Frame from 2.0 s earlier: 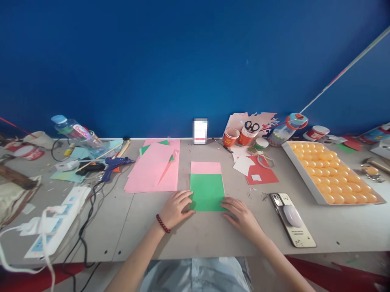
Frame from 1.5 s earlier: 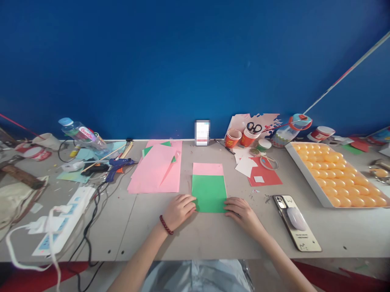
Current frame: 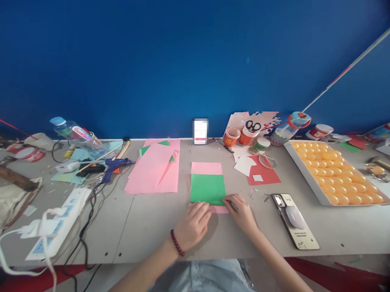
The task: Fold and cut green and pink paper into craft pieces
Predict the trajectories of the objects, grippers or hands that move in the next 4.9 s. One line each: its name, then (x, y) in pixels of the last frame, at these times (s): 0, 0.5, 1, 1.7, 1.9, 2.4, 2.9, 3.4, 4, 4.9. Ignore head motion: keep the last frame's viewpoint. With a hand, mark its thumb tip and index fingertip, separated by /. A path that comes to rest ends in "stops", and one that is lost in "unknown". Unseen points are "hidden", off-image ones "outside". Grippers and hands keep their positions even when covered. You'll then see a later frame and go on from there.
left hand: (204, 218)/(213, 211) (216, 225)/(222, 210) (216, 225)/(222, 210) (216, 225)/(221, 210) (216, 225)/(221, 210) (216, 226)/(221, 210) (216, 226)/(222, 210) (217, 225)/(221, 211) (212, 227)/(216, 211) (206, 228)/(206, 210)
right hand: (225, 200)/(224, 203) (227, 202)/(223, 199) (226, 204)/(221, 199) (228, 204)/(222, 199) (228, 204)/(222, 199) (232, 209)/(224, 201) (229, 218)/(222, 210) (225, 220)/(218, 209) (225, 219)/(217, 209) (226, 220)/(215, 207)

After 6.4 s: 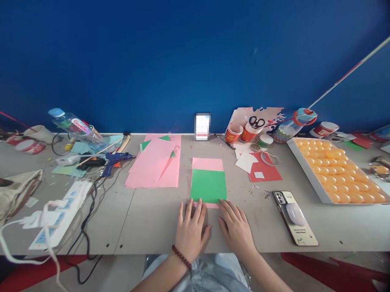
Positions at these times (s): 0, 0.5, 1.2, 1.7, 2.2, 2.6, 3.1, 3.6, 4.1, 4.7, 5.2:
left hand: (209, 222)/(208, 205) (199, 204)/(200, 200) (199, 206)/(199, 208) (198, 205)/(199, 207) (197, 206)/(202, 205) (202, 216)/(206, 211) (207, 226)/(207, 210) (200, 231)/(200, 211) (202, 227)/(206, 208) (202, 227)/(206, 209) (210, 208)/(211, 204)
right hand: (221, 217)/(217, 203) (222, 203)/(220, 204) (221, 201)/(220, 204) (222, 201)/(220, 203) (222, 203)/(219, 201) (219, 208)/(212, 206) (214, 220)/(206, 208) (215, 219)/(206, 207) (214, 218)/(207, 207) (225, 216)/(218, 205) (222, 205)/(220, 200)

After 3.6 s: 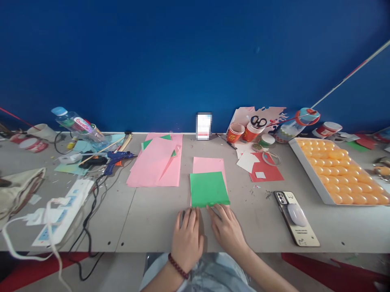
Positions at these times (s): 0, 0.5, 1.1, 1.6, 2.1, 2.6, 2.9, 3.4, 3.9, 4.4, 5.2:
left hand: (200, 230)/(200, 210) (203, 226)/(206, 208) (203, 227)/(206, 208) (211, 208)/(211, 204) (214, 205)/(210, 204) (211, 204)/(210, 204) (211, 204)/(210, 204) (212, 204)/(210, 204) (197, 206)/(204, 205) (215, 232)/(214, 212) (214, 233)/(210, 207)
right hand: (215, 219)/(207, 207) (214, 218)/(207, 206) (225, 216)/(218, 205) (222, 205)/(221, 200) (221, 203)/(222, 202) (218, 203)/(222, 201) (219, 202)/(221, 201) (229, 203)/(227, 203) (231, 203)/(226, 199) (217, 221)/(210, 209) (226, 217)/(219, 204)

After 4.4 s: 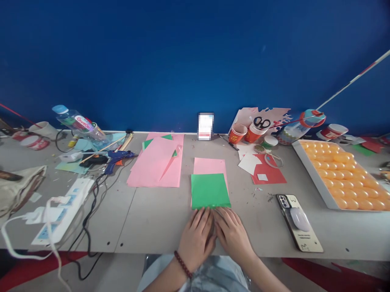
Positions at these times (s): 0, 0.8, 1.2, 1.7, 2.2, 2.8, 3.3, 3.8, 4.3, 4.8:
green paper sheet: (210, 191) (210, 190) (209, 192) (203, 191) (211, 220) (206, 202) (206, 202) (212, 170) (208, 175) (208, 175)
left hand: (216, 235)/(216, 214) (215, 235)/(211, 209) (201, 212)/(206, 210) (198, 202)/(201, 205) (199, 192)/(196, 196) (198, 185)/(195, 190) (198, 186)/(196, 187) (191, 184)/(198, 184) (195, 195)/(200, 186) (194, 197)/(204, 189)
right hand: (218, 223)/(211, 211) (227, 220)/(220, 206) (228, 210)/(223, 207) (227, 203)/(220, 202) (232, 194)/(234, 204) (223, 185)/(222, 194) (223, 184)/(221, 187) (234, 190)/(225, 187) (223, 188)/(216, 182) (222, 198)/(213, 188)

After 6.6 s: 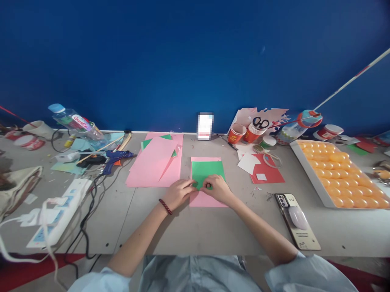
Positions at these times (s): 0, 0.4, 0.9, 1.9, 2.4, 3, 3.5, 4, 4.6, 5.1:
left hand: (193, 191)/(197, 191) (192, 195)/(196, 193) (197, 202)/(203, 194) (202, 205)/(207, 191) (206, 205)/(206, 191) (211, 208)/(210, 191) (217, 210)/(212, 192) (220, 215)/(214, 191) (221, 215)/(216, 190) (225, 214)/(219, 192)
right hand: (201, 189)/(204, 190) (201, 189)/(204, 190) (203, 188)/(205, 189) (212, 188)/(213, 189) (213, 188)/(213, 187) (216, 188)/(216, 186) (216, 188)/(218, 188) (216, 188)/(218, 188) (220, 188)/(222, 188) (223, 188)/(225, 188)

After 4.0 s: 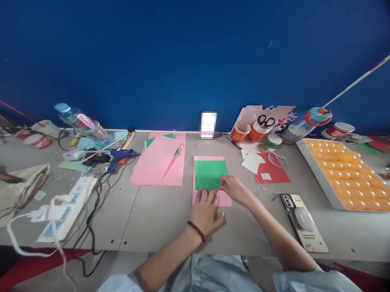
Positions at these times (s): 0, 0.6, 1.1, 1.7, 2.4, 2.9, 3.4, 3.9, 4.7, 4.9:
left hand: (224, 214)/(218, 190) (225, 214)/(220, 190) (228, 214)/(222, 191) (229, 216)/(225, 191) (230, 217)/(228, 191) (229, 216)/(229, 191) (229, 215)/(229, 191) (230, 215)/(227, 190) (202, 206)/(203, 189) (201, 202)/(204, 190)
right hand: (220, 187)/(222, 187) (224, 187)/(226, 188) (227, 188)/(229, 188) (229, 188)/(229, 188) (232, 188)/(229, 189) (239, 188)/(233, 188) (232, 200)/(226, 190) (235, 199)/(228, 188) (234, 201)/(230, 189) (237, 200)/(233, 188)

